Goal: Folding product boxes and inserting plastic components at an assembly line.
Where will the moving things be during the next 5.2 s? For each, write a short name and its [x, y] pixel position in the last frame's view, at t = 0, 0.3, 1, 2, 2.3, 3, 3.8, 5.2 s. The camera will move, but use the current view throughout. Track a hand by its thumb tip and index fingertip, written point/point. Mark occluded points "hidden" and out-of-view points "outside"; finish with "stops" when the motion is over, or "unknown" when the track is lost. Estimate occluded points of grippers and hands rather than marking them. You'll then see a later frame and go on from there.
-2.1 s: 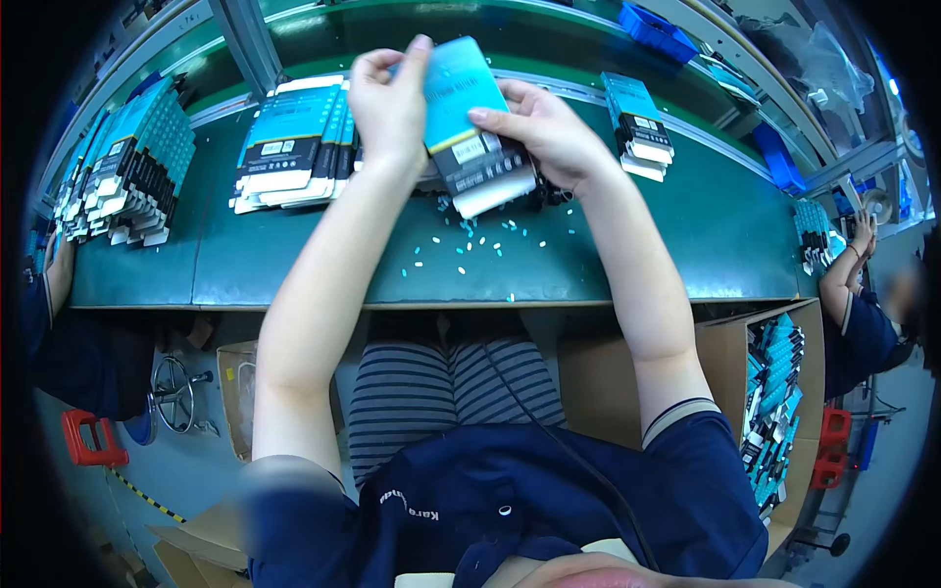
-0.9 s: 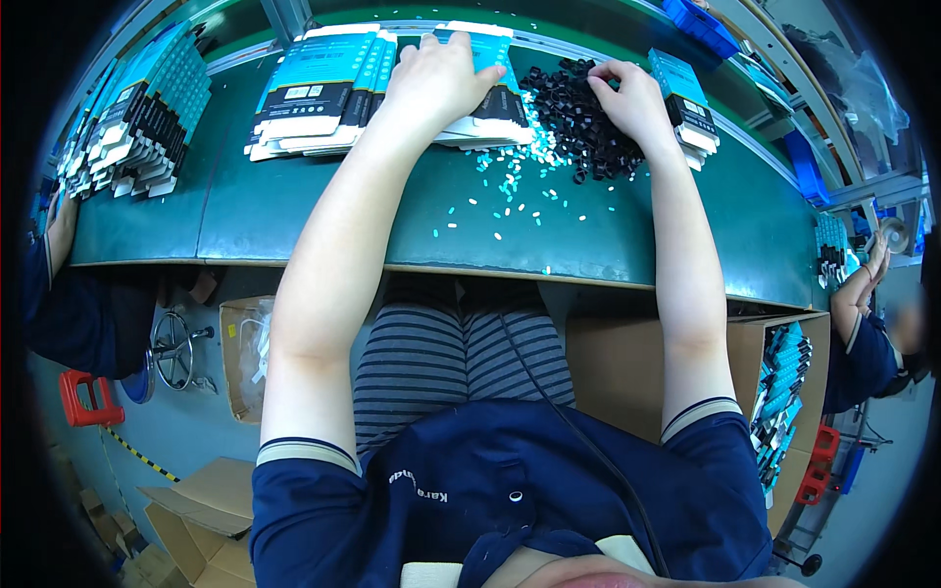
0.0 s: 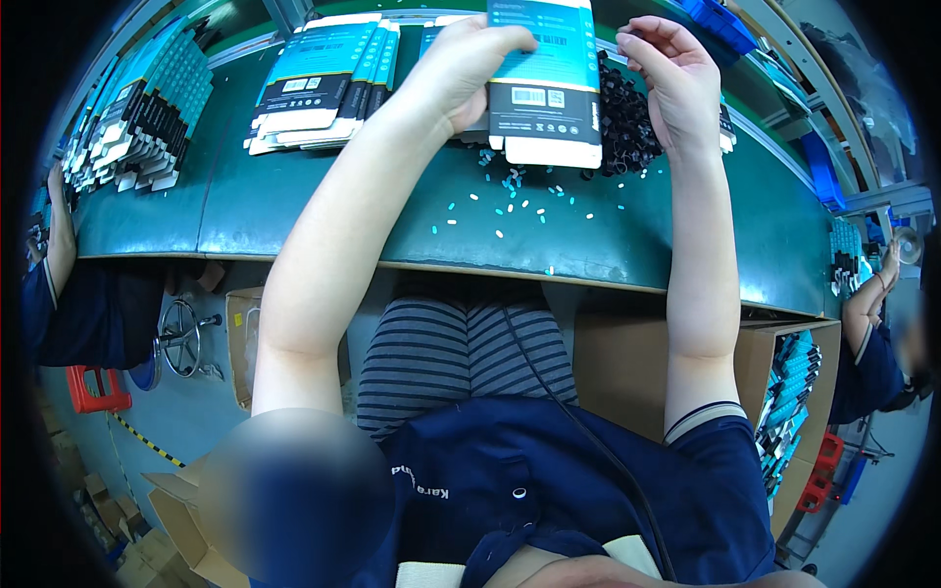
teal and black flat product box: [544, 81] [561, 100] [573, 130] [574, 139] [577, 125] [570, 153] [536, 183] hidden
left hand: [534, 40]/[552, 33] [547, 39]/[549, 39] [570, 56]/[582, 45] [574, 54]/[582, 48] [522, 13]/[552, 27] [539, 54]/[543, 40] [550, 15]/[560, 25] unknown
right hand: [630, 42]/[630, 19] [594, 43]/[587, 20] [599, 38]/[597, 20] [603, 36]/[612, 21] [587, 28]/[581, 12] [555, 48]/[548, 40] unknown

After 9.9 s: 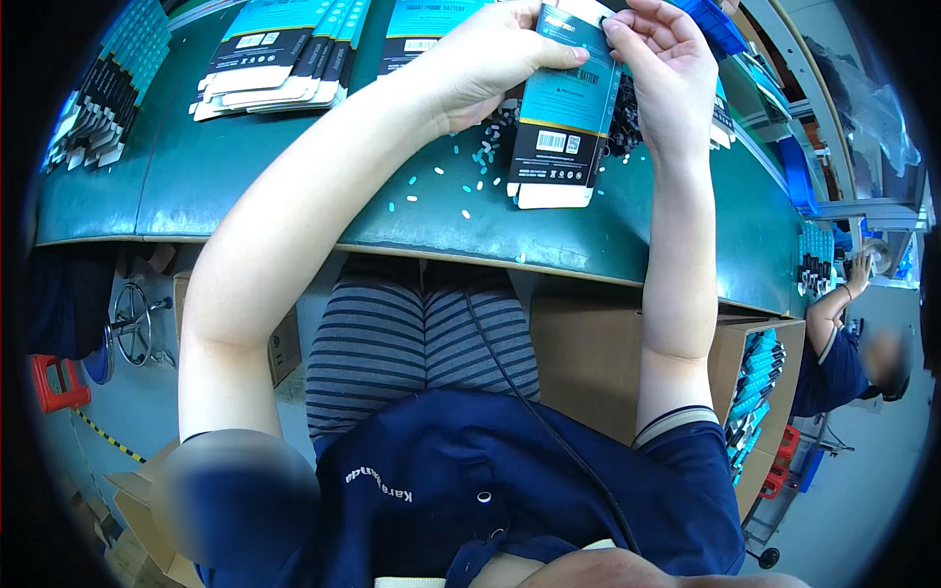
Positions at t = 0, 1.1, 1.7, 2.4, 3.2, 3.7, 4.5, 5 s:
teal and black flat product box: [565, 106] [588, 119] [602, 147] [612, 141] [560, 107] [551, 45] [537, 75] [546, 80]
left hand: [585, 54]/[599, 37] outside/[621, 25] [598, 45]/[572, 54] [584, 23]/[583, 37] [633, 6]/[636, 48] outside outside outside
right hand: [611, 21]/[629, 1] [629, 18]/outside [605, 36]/[590, 20] [620, 25]/[598, 12] [648, 3]/outside [574, 22]/[546, 36] outside/[569, 11] [598, 2]/[589, 1]

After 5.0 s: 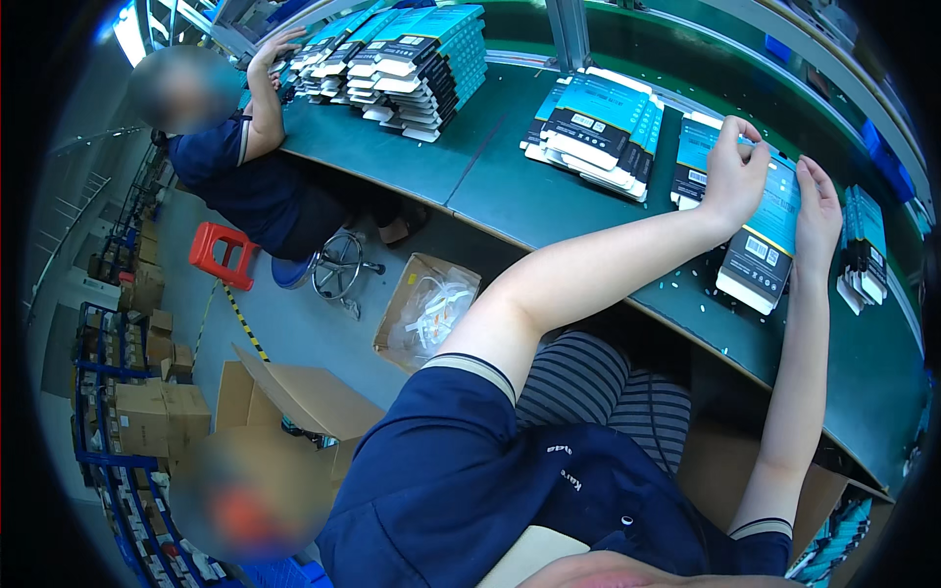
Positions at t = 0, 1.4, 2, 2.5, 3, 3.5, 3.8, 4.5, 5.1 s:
teal and black flat product box: [765, 228] [760, 206] [862, 236] [847, 217] hidden hidden hidden hidden hidden
stack of teal and black product boxes: [862, 251] [862, 251] [857, 247] [845, 233] hidden outside outside hidden hidden
left hand: [763, 145]/[754, 139] [765, 134]/[752, 125] [740, 131]/[719, 109] [726, 116]/[711, 98] [707, 93]/[703, 76] [716, 102]/[712, 91] [710, 93]/[707, 86] [719, 100]/[717, 94] [726, 109]/[710, 105]
right hand: [802, 163]/[797, 158] [785, 173]/[775, 167] [883, 236]/[887, 253] [835, 216]/[833, 221] unknown

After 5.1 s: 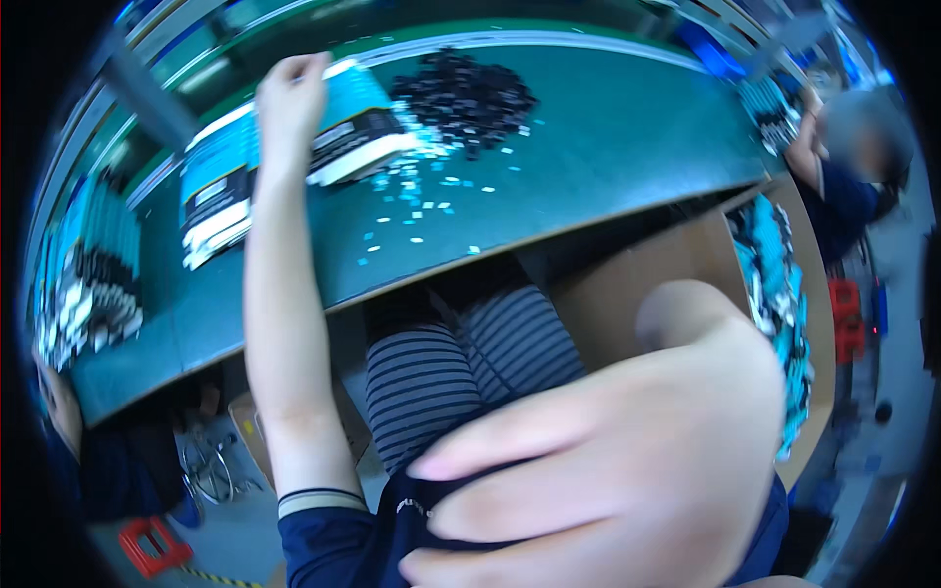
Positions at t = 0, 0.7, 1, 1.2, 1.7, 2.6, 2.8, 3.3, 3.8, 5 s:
teal and black flat product box: [353, 125] [353, 125] [334, 132] [329, 130] [328, 111] [417, 149] [413, 158] [423, 148] [421, 152] [425, 129]
left hand: [308, 69]/[299, 79] [350, 114]/[288, 104] [339, 113]/[275, 98] [312, 107]/[261, 94] [300, 81]/[303, 73] [399, 86]/[400, 63] [398, 94]/[401, 68] [403, 90]/[406, 56] [355, 63]/[373, 60] [315, 71]/[321, 71]
right hand: [607, 567]/[565, 586] [438, 65]/[442, 58] [449, 44]/[463, 55] [449, 43]/[458, 53] [443, 44]/[448, 32] [395, 53]/[396, 33] [397, 61]/[394, 46] [398, 51]/[400, 37] [394, 55]/[373, 46] [420, 20]/[394, 11]

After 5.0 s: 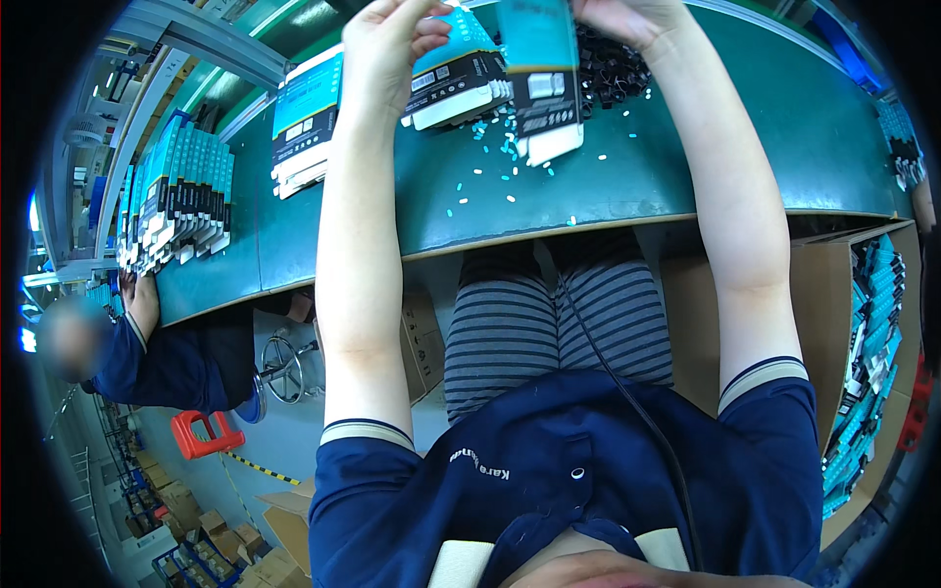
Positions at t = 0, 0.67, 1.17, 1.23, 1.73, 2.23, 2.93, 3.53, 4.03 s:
teal and black flat product box: [543, 71] [516, 65] outside outside [457, 38] [488, 68] [503, 65] [477, 73] [722, 22]
left hand: outside outside/[550, 9] outside outside outside outside outside outside/[461, 13] [448, 4]/[405, 6]
right hand: outside outside outside/[496, 16] outside/[486, 44] outside outside outside outside [740, 6]/[737, 13]

